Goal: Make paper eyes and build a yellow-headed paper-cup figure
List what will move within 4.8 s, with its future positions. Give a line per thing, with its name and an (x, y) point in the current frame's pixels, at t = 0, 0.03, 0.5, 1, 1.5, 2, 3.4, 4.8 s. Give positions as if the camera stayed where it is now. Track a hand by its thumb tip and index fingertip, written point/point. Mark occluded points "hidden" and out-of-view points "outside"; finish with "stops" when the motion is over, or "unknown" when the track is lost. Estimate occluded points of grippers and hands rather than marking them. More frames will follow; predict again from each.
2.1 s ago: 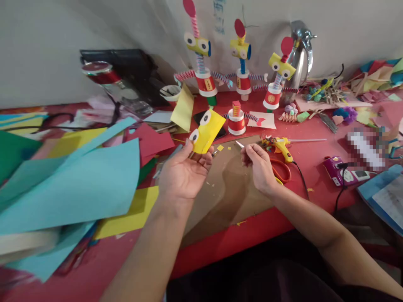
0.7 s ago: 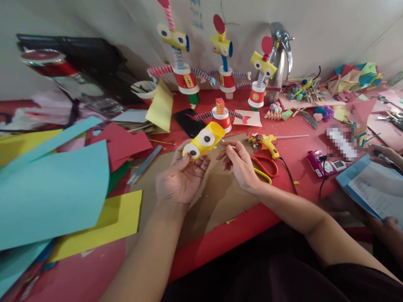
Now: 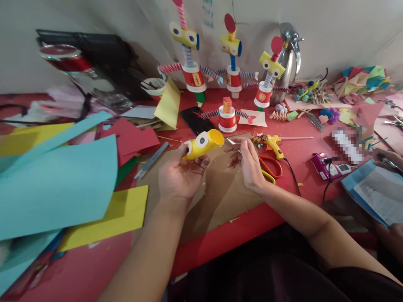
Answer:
yellow paper tube head with eyes: (203, 144) (204, 144) (208, 143) (214, 147) (216, 148) stops
left hand: (185, 144)/(186, 144) (186, 145)/(186, 144) (202, 146)/(194, 144) (210, 147)/(202, 145) (212, 149)/(203, 147) (214, 150)/(203, 147) (214, 152)/(204, 147) (216, 152)/(205, 146)
right hand: (244, 138)/(233, 143) (244, 138)/(233, 143) (247, 136)/(235, 138) (239, 137)/(231, 134) (236, 139)/(228, 136) (236, 140)/(229, 136) (233, 143)/(232, 139) (224, 146)/(231, 140)

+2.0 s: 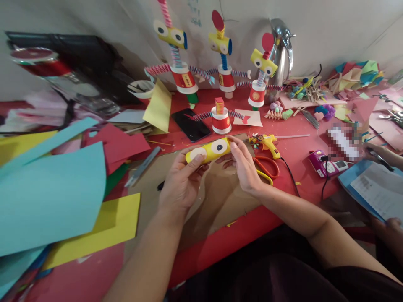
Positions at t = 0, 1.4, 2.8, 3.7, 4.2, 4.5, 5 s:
left hand: (206, 153)/(196, 150) (207, 155)/(197, 151) (209, 156)/(197, 149) (209, 155)/(199, 148) (201, 152)/(192, 149) (179, 141)/(189, 148) (204, 155)/(198, 147)
right hand: (230, 142)/(222, 138) (226, 145)/(226, 140) (217, 149)/(225, 142) (215, 149)/(223, 143) (229, 142)/(226, 140) (229, 144)/(225, 143) (217, 151)/(219, 152)

